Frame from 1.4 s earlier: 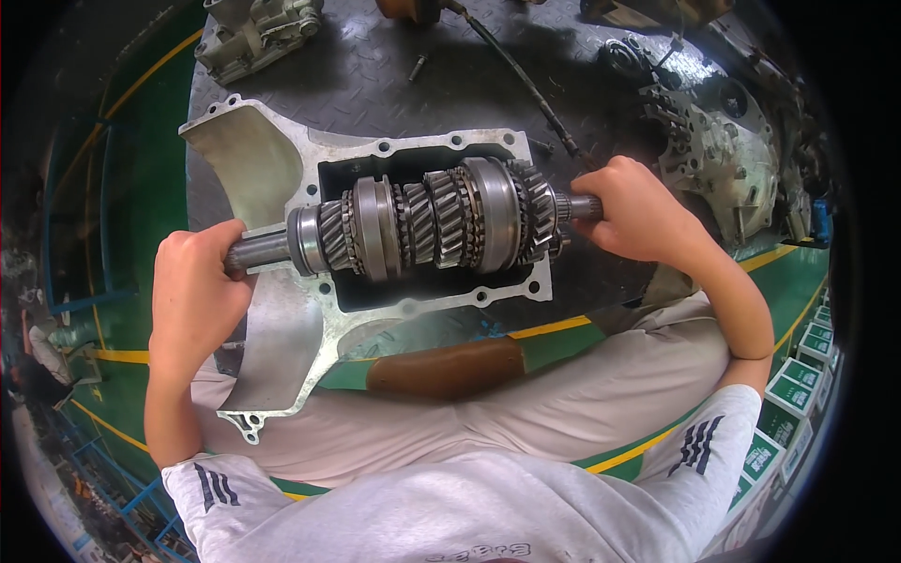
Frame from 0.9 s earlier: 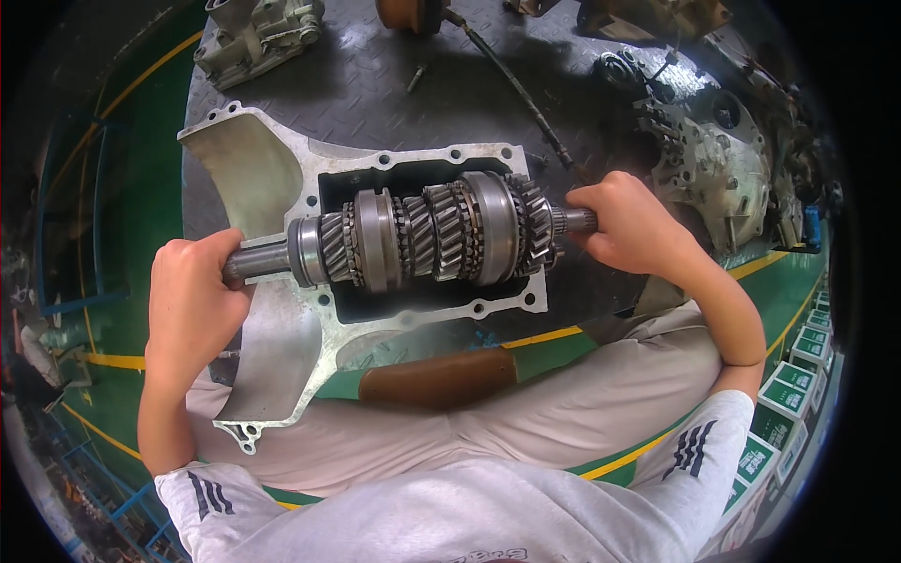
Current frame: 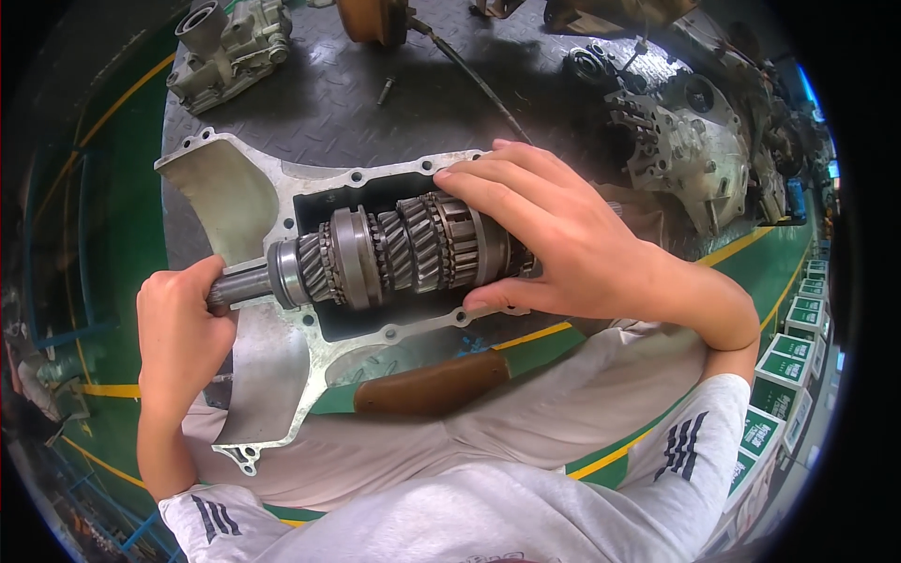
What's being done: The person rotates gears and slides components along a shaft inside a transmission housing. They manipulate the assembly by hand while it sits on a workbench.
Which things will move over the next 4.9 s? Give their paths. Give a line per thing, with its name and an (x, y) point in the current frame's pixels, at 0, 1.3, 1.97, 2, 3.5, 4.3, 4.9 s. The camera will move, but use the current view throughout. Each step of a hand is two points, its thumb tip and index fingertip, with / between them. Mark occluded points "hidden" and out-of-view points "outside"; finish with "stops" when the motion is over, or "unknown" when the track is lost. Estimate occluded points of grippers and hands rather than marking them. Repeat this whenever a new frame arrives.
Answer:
steel gear shaft assembly: (396, 252) (392, 252) (405, 246) (404, 246) (426, 230) (424, 234) (416, 238)
left hand: (212, 302)/(210, 295) (213, 300)/(209, 292) (234, 314)/(217, 289) (235, 314)/(217, 288) (230, 304)/(225, 262) (239, 312)/(235, 252) (247, 318)/(237, 252)
right hand: (485, 289)/(453, 180) (564, 241)/(568, 218) (587, 242)/(596, 231) (589, 245)/(597, 231) (580, 217)/(586, 204) (583, 220)/(579, 203) (578, 231)/(569, 201)

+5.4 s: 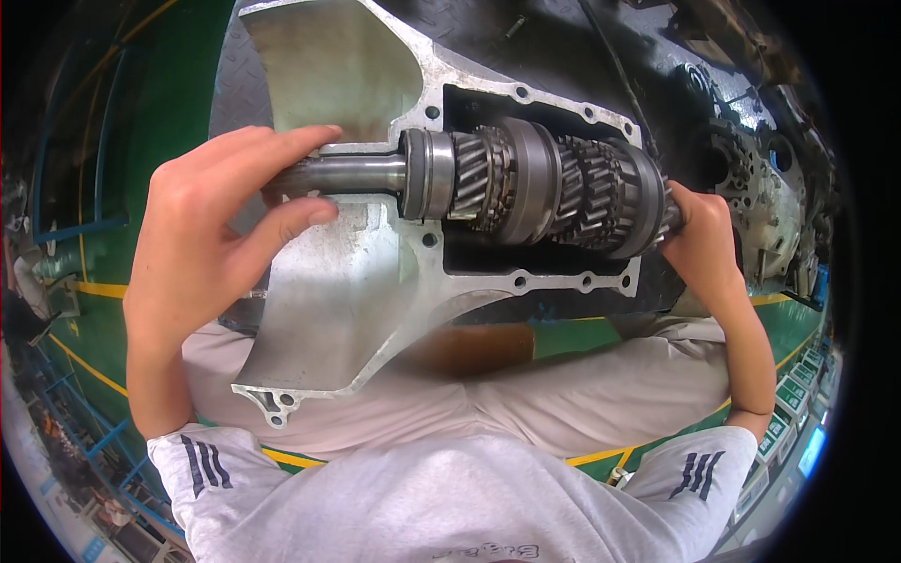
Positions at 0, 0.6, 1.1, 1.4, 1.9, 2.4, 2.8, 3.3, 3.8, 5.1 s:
steel gear shaft assembly: (539, 183) (539, 182) (541, 183) (538, 182) (533, 175) (509, 179) (504, 179) (481, 179) (493, 187) (550, 188)
left hand: (315, 217)/(328, 133) (382, 228)/(422, 106) (379, 232)/(423, 102) (381, 226)/(418, 103) (392, 221)/(417, 98) (374, 226)/(369, 116) (343, 218)/(330, 128) (303, 226)/(256, 126) (347, 233)/(286, 153) (34, 98)/outside
right hand: (663, 212)/(671, 207) (661, 236)/(663, 212) (668, 235)/(661, 203) (665, 230)/(656, 202) (660, 208)/(673, 194) (646, 198)/(656, 199) (651, 210)/(652, 203) (647, 222)/(655, 218) (652, 206)/(663, 207) (666, 227)/(673, 204)

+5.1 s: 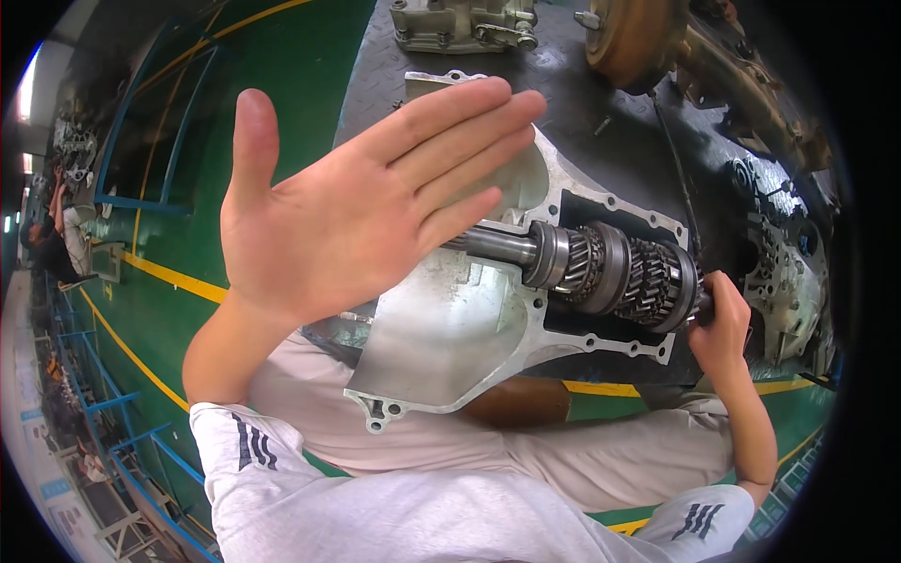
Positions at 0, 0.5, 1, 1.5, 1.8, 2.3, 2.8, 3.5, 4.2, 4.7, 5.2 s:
left hand: (241, 72)/(484, 86) (449, 268)/(472, 211) (430, 252)/(443, 216) (404, 232)/(436, 206) (405, 229)/(439, 208) (395, 230)/(435, 205) (401, 231)/(446, 210) (402, 228)/(433, 209) (401, 228)/(432, 207) (401, 233)/(430, 212) (397, 234)/(426, 211)
right hand: (698, 310)/(706, 290) (697, 291)/(708, 293) (698, 328)/(698, 309) (698, 302)/(701, 285) (696, 326)/(695, 306) (647, 341)/(677, 240) (636, 343)/(659, 231) (695, 299)/(708, 288) (690, 301)/(704, 289) (688, 309)/(700, 290) (686, 317)/(693, 294)

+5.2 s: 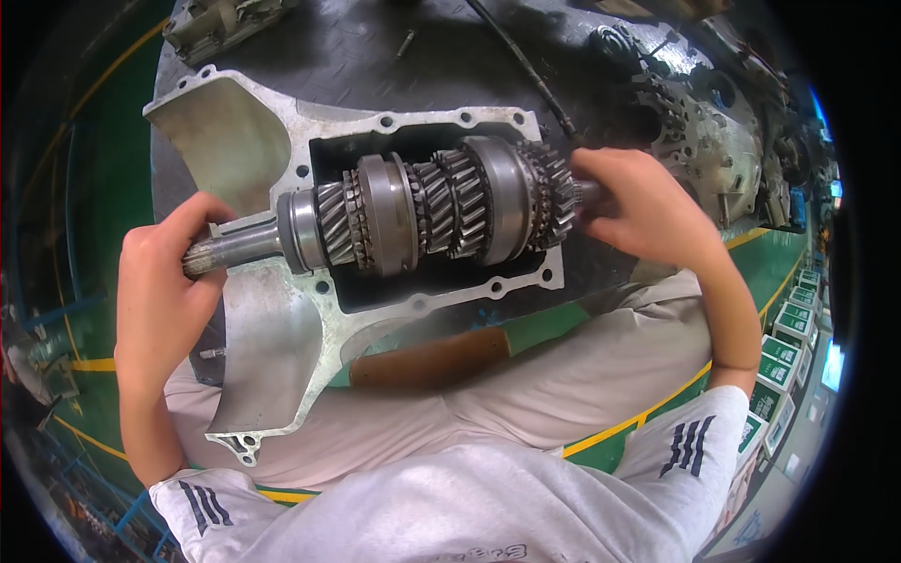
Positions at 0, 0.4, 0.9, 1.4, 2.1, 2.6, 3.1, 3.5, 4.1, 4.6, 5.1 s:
steel gear shaft assembly: (427, 208) (428, 201) (414, 200) (433, 196) (425, 194) (433, 202) (434, 201) (448, 196) (460, 197) (438, 188) (420, 201)
left hand: (205, 260)/(218, 225) (219, 343)/(204, 234) (359, 270)/(395, 141) (384, 258)/(427, 139) (374, 255)/(418, 145) (273, 263)/(272, 169) (252, 253)/(249, 185) (426, 272)/(489, 134) (470, 241)/(514, 131) (473, 228)/(510, 106) (234, 246)/(221, 205)
right hand: (590, 214)/(590, 185) (597, 200)/(598, 186) (579, 206)/(578, 184) (574, 191)/(574, 171) (589, 186)/(598, 181) (604, 208)/(606, 201) (593, 194)/(600, 180) (586, 193)/(599, 182) (578, 190)/(592, 180) (597, 210)/(597, 197) (594, 191)/(599, 176)

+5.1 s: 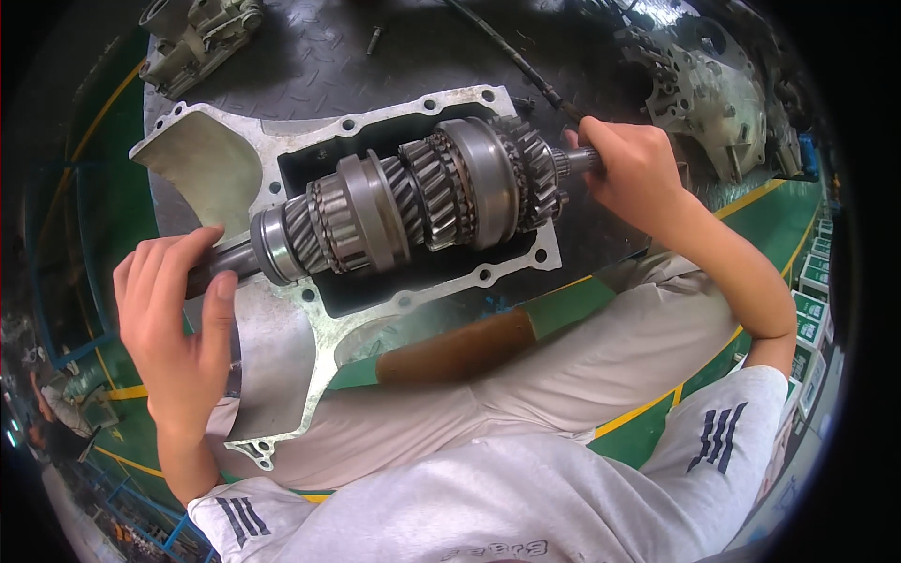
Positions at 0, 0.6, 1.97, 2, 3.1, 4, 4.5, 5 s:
steel gear shaft assembly: (400, 201) (412, 202) (402, 208) (402, 208) (405, 209) (388, 203) (383, 208) (391, 205)
left hand: (228, 272)/(210, 237) (218, 290)/(198, 259) (216, 294)/(184, 269) (216, 294)/(183, 269) (214, 295)/(179, 262) (392, 260)/(387, 133) (374, 257)/(383, 156) (380, 245)/(394, 155)
right hand: (589, 163)/(590, 146) (589, 167)/(590, 146) (586, 195)/(597, 185) (586, 194)/(596, 183) (612, 202)/(582, 141) (572, 171)/(568, 153) stops

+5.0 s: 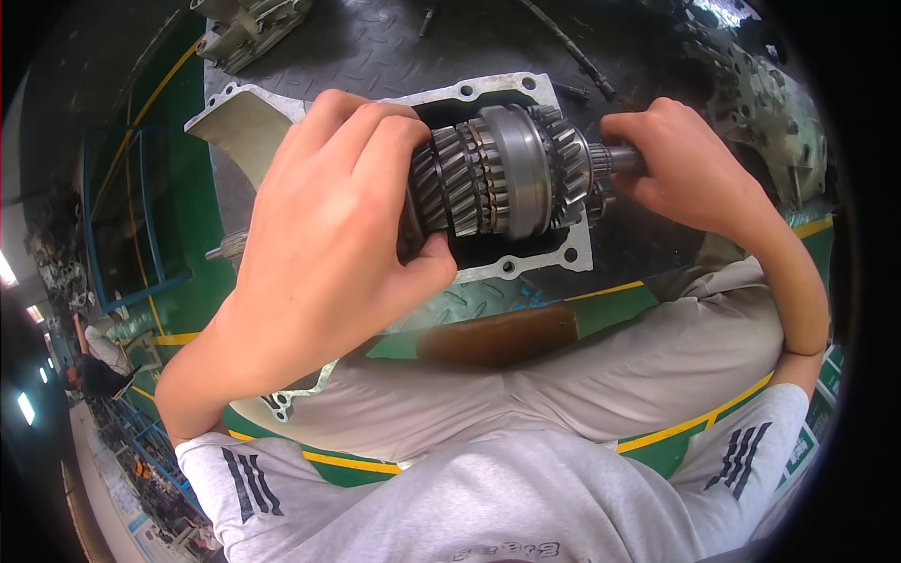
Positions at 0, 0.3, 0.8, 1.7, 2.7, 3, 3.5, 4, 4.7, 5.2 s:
steel gear shaft assembly: (427, 186) (423, 188) (423, 187) (432, 181) (438, 179) (442, 180) (439, 180) (445, 173) (424, 184) (386, 198)
left hand: (408, 225)/(421, 138) (406, 231)/(415, 139) (398, 239)/(413, 138) (415, 247)/(400, 129) (390, 244)/(388, 133) (396, 244)/(394, 137) (395, 248)/(388, 146) (398, 236)/(388, 130) (263, 238)/(251, 193) (275, 253)/(265, 203)
right hand: (620, 167)/(617, 149) (621, 166)/(618, 146) (623, 170)/(623, 140) (622, 162)/(623, 142) (622, 167)/(624, 155) (624, 163)/(624, 153) (628, 177)/(643, 166) (631, 162)/(637, 149) (531, 239)/(445, 88) (491, 224)/(393, 129)

